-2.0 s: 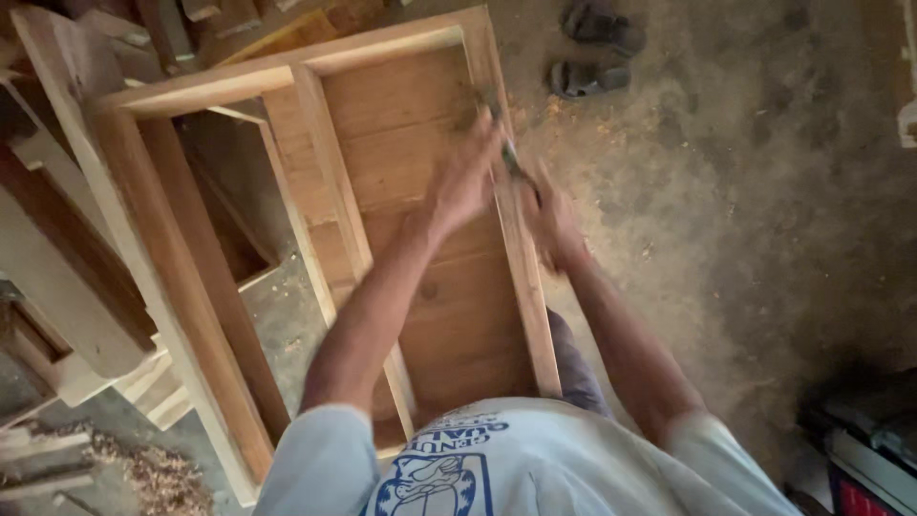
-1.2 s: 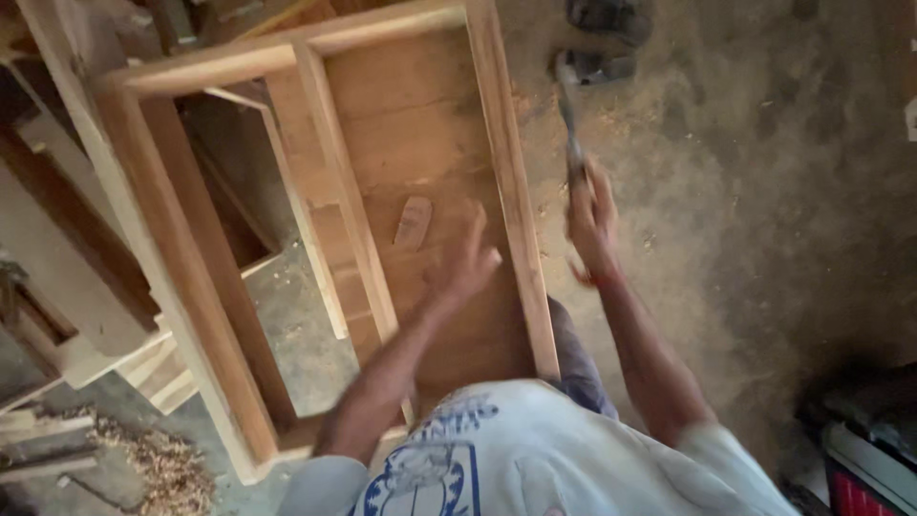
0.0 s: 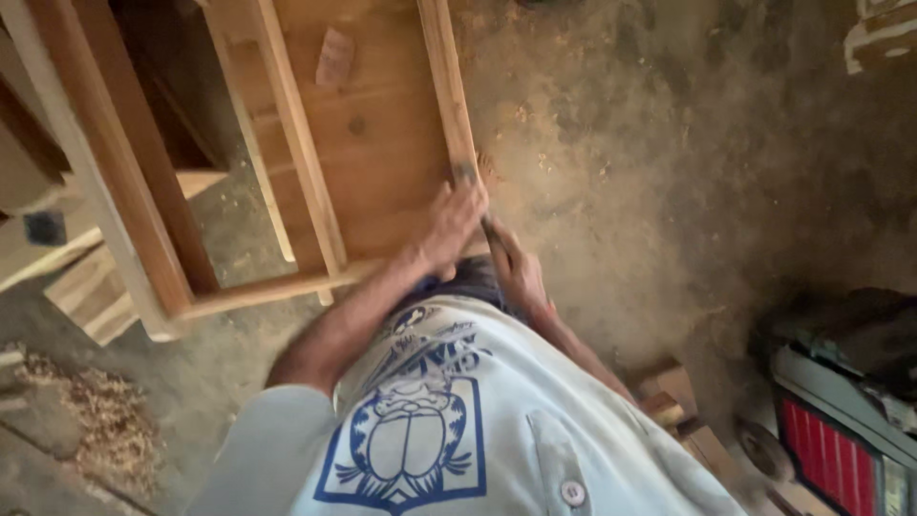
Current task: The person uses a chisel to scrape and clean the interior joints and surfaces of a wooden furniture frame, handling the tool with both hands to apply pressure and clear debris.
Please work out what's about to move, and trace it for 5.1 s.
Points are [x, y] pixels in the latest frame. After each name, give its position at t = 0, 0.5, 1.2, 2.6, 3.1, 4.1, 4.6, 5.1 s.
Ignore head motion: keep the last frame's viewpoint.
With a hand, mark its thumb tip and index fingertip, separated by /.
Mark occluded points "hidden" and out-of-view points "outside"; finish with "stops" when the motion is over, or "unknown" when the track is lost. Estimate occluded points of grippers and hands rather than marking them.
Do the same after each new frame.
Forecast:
wood-handled chisel: [486, 224] [498, 257] [485, 207] [481, 129] [494, 103] [481, 107] [461, 60] [451, 6]
left hand: [472, 231]/[485, 195] [484, 270]/[487, 232] [473, 214]/[479, 185] [452, 131]/[477, 98] [487, 126]/[486, 88] [465, 145]/[475, 89] [440, 111]/[454, 48] [437, 45]/outside
right hand: [495, 243]/[491, 222] [512, 279]/[508, 256] [495, 237]/[491, 212] [498, 146]/[489, 127] [521, 103]/[493, 95] [489, 139]/[494, 112] [465, 77]/[467, 48] [456, 21]/outside

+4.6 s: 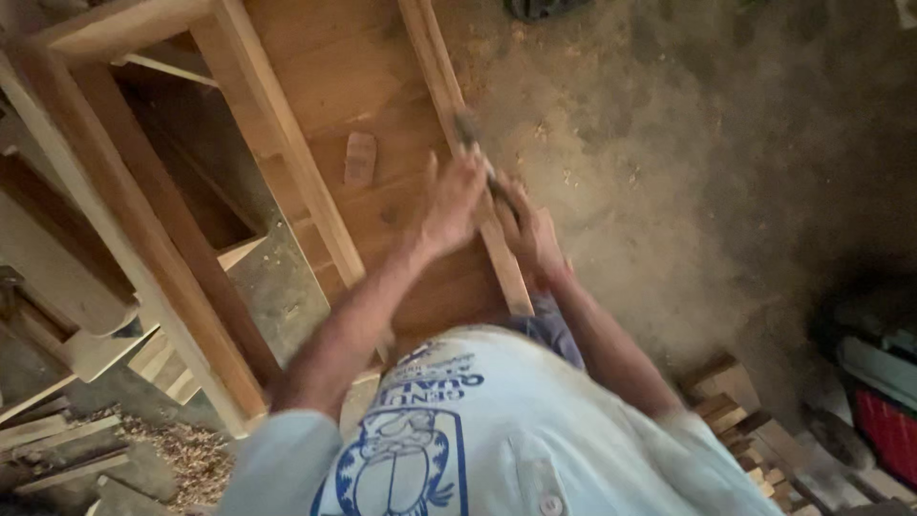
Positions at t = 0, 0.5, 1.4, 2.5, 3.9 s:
wood-handled chisel: [490, 175] [474, 126] [485, 178] [467, 131] [468, 112]
left hand: [474, 215]/[480, 157] [463, 156]/[464, 101] [470, 208]/[469, 155] [456, 159]/[462, 94] [451, 125]/[460, 72]
right hand: [498, 202]/[496, 173] [482, 149]/[484, 119] [492, 204]/[493, 176] [479, 161]/[479, 138] [479, 140]/[480, 111]

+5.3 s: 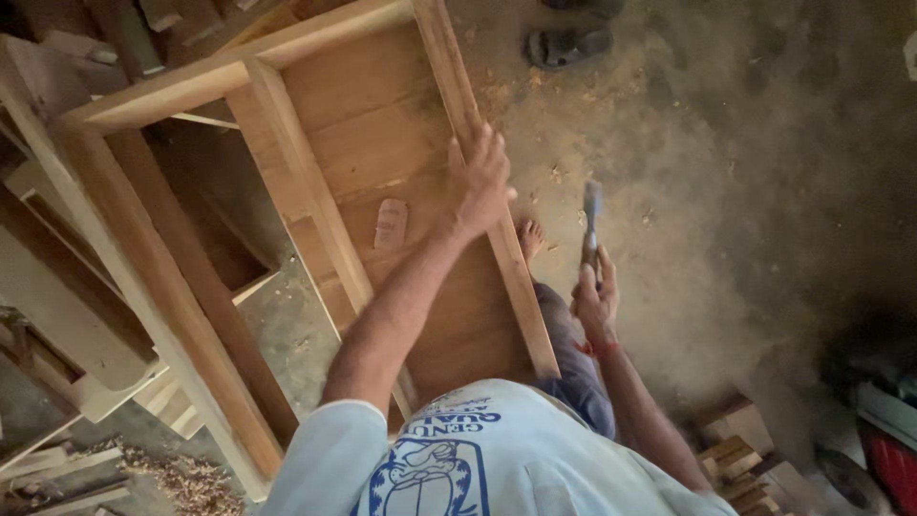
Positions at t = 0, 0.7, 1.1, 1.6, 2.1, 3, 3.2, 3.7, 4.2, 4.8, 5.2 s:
wood-handled chisel: [589, 247] [529, 197] [560, 178] [568, 144] [567, 162] [590, 135] [611, 139] [590, 126] [529, 61] [476, 4] [478, 30]
left hand: [513, 193]/[504, 144] [489, 158]/[483, 112] [473, 106]/[471, 104] [481, 111]/[479, 103] [471, 95]/[469, 96] [465, 107]/[474, 106] [468, 107]/[473, 107] [454, 78]/[449, 83] [312, 165]/[269, 152] [306, 152]/[290, 154] [307, 156]/[290, 157]
right hand: [585, 267]/[596, 245] [540, 231]/[543, 201] [560, 217]/[567, 195] [567, 185]/[578, 158] [565, 198]/[575, 173] [653, 150]/[656, 148] [709, 141]/[690, 144] [656, 35]/[631, 51] unknown

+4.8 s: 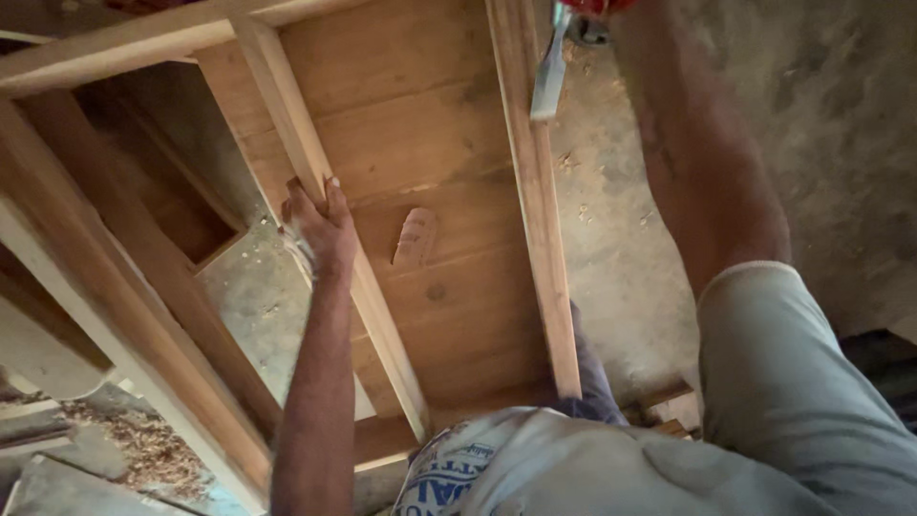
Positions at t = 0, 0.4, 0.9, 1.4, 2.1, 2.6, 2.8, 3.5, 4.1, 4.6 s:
wood-handled chisel: [562, 17] [557, 50] [558, 55] [573, 39] [570, 8] [570, 27] [568, 67] [569, 38] [569, 8] [552, 51]
right hand: outside/[565, 0] outside outside/[564, 4] outside outside outside/[571, 10] outside/[574, 10] outside/[572, 2] outside outside

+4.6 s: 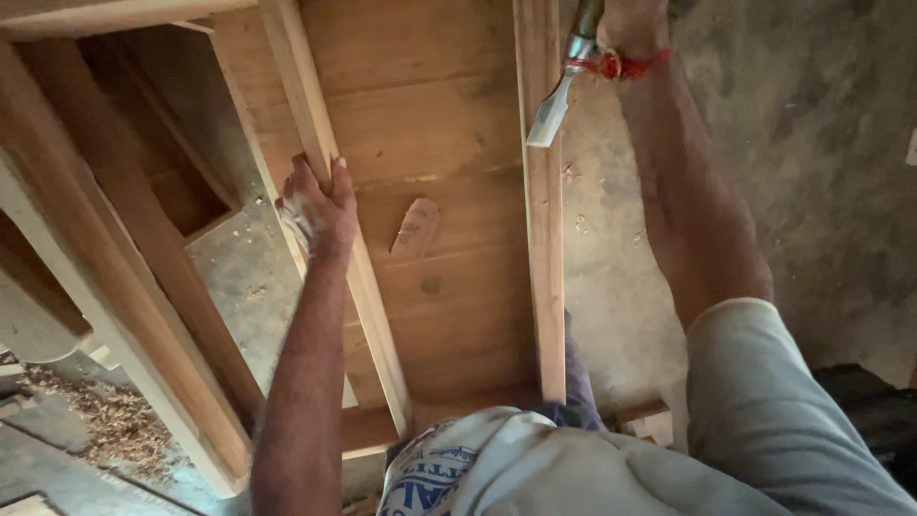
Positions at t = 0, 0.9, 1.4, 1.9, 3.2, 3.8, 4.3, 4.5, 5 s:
wood-handled chisel: [580, 46] [567, 157] [574, 144] [584, 140] outside outside [658, 499] outside outside
left hand: [343, 160]/[320, 162] [339, 166]/[313, 159] [340, 162]/[315, 159] [339, 161]/[308, 151] [613, 303]/[605, 252] [533, 485]/[547, 477] [476, 454]/[468, 435] [505, 478]/[507, 447] outside/[584, 491]
right hand: outside [596, 76]/[591, 75] [601, 73]/[595, 72] [624, 91]/[611, 67] [691, 505]/outside outside [641, 505]/[656, 498] outside/[684, 514] outside

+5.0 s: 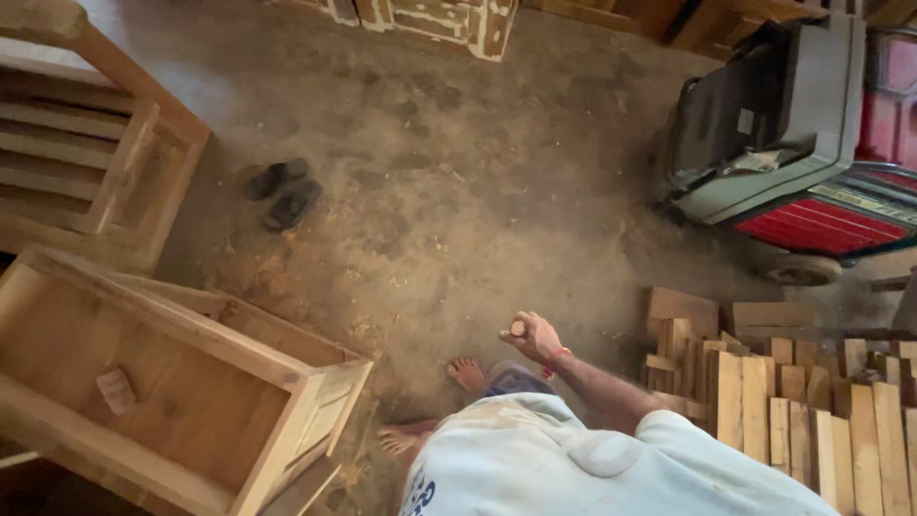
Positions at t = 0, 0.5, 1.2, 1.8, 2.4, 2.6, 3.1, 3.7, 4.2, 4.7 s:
wood-handled chisel: [514, 331] [425, 329] [326, 391] [296, 404] [296, 403] [287, 395] [290, 414] [268, 404] [308, 427] [290, 417]
left hand: [427, 423]/[409, 404] [406, 457]/[401, 458] outside outside outside outside outside [263, 510]/outside outside outside
right hand: [499, 335]/[513, 326] [428, 318]/[436, 320] [359, 389]/[360, 399] [315, 410]/[302, 398] [319, 411]/[305, 402] [306, 401]/[295, 392] [304, 417]/[295, 409] [289, 412]/[280, 403] [329, 434]/[314, 422] [312, 420]/[301, 411]

